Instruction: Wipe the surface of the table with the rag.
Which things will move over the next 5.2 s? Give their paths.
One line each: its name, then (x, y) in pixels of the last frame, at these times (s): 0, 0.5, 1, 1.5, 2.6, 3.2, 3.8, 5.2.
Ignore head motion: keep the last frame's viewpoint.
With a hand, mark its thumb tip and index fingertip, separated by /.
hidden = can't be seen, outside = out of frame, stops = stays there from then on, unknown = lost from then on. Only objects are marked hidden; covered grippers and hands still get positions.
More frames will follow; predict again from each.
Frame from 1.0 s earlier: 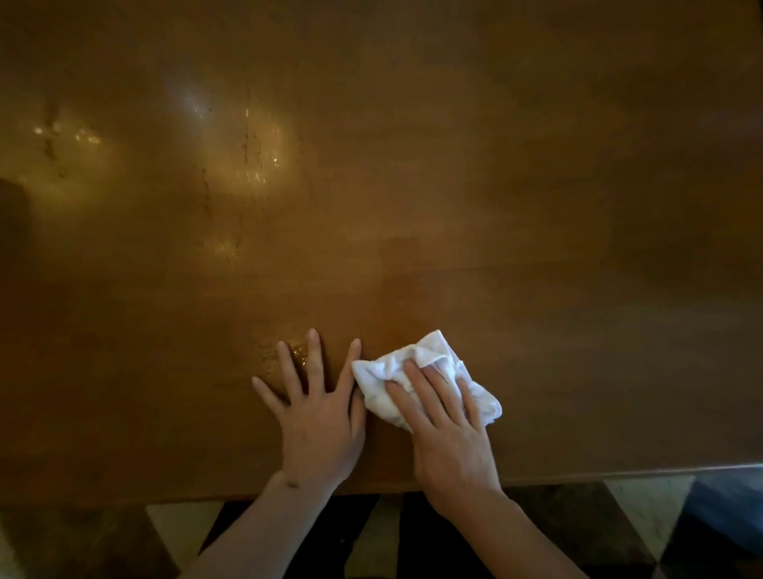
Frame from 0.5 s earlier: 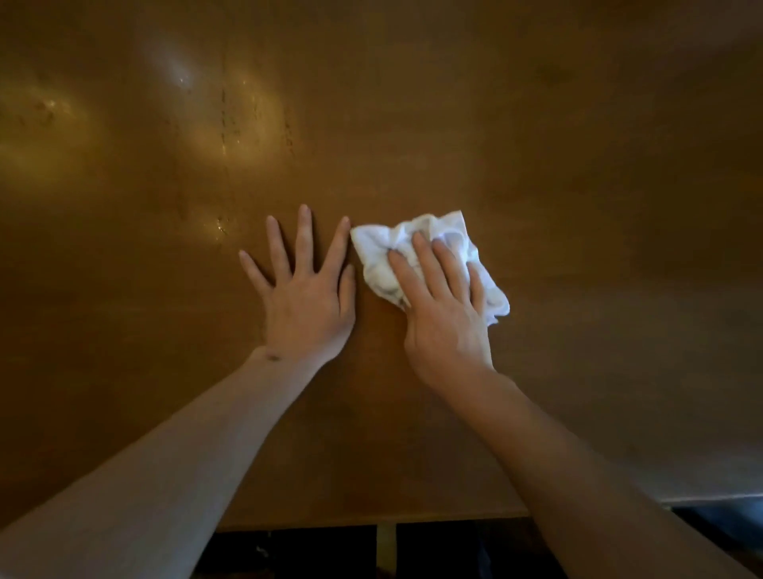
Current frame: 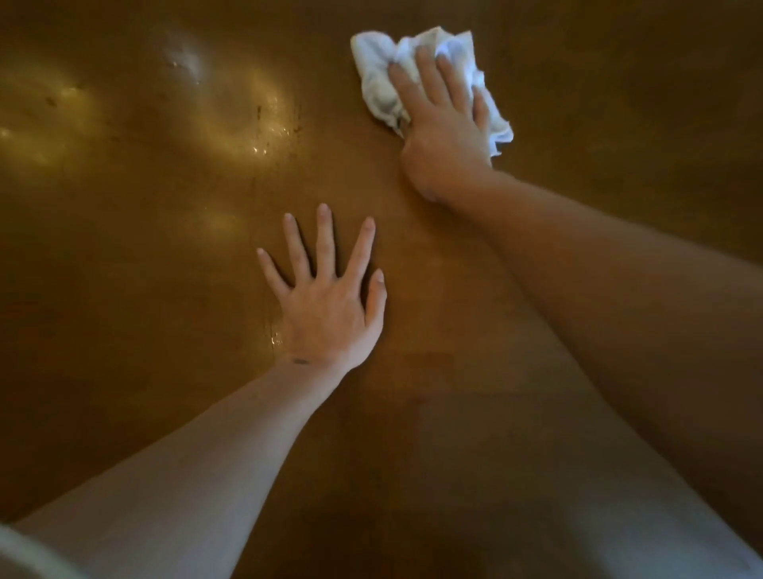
white rag: (429, 86) (514, 40) (519, 287) (525, 469) (758, 75) (202, 39) (55, 199) (511, 364)
left hand: (378, 271)/(362, 223) (375, 270)/(360, 220) (378, 272)/(357, 223) (453, 464)/(440, 411) (469, 189)/(434, 134) (56, 235)/(21, 197) (80, 322)/(59, 286) (465, 431)/(422, 359)
right hand: (416, 133)/(400, 62) (498, 81)/(494, 21) (489, 339)/(490, 280) (494, 512)/(492, 452) (708, 88)/(743, 29) (167, 79)/(145, 11) (55, 257)/(16, 217) (498, 405)/(490, 357)

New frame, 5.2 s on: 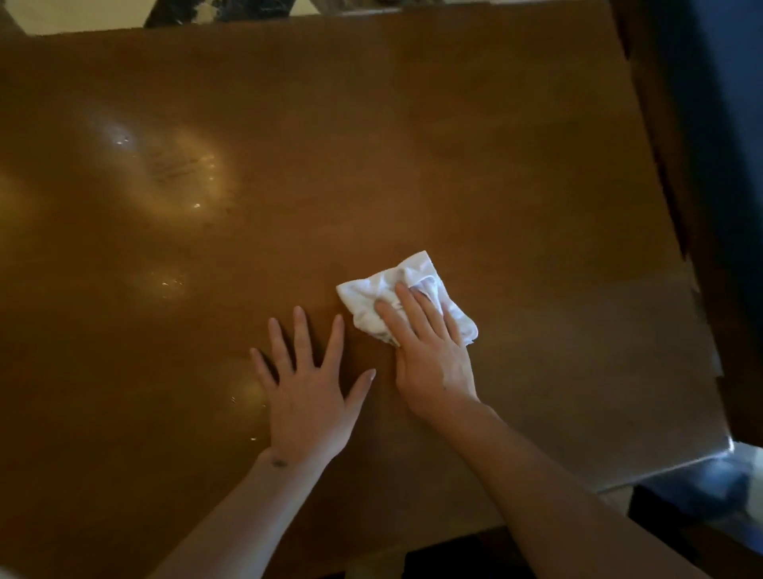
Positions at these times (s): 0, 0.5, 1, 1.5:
white rag: (407, 303) (601, 359) (679, 390) (688, 398)
left hand: (377, 364)/(335, 317) (574, 402)/(532, 348) (636, 428)/(595, 366) (641, 451)/(607, 391)
right hand: (404, 340)/(389, 301) (583, 394)/(586, 355) (648, 422)/(658, 381) (654, 434)/(658, 388)

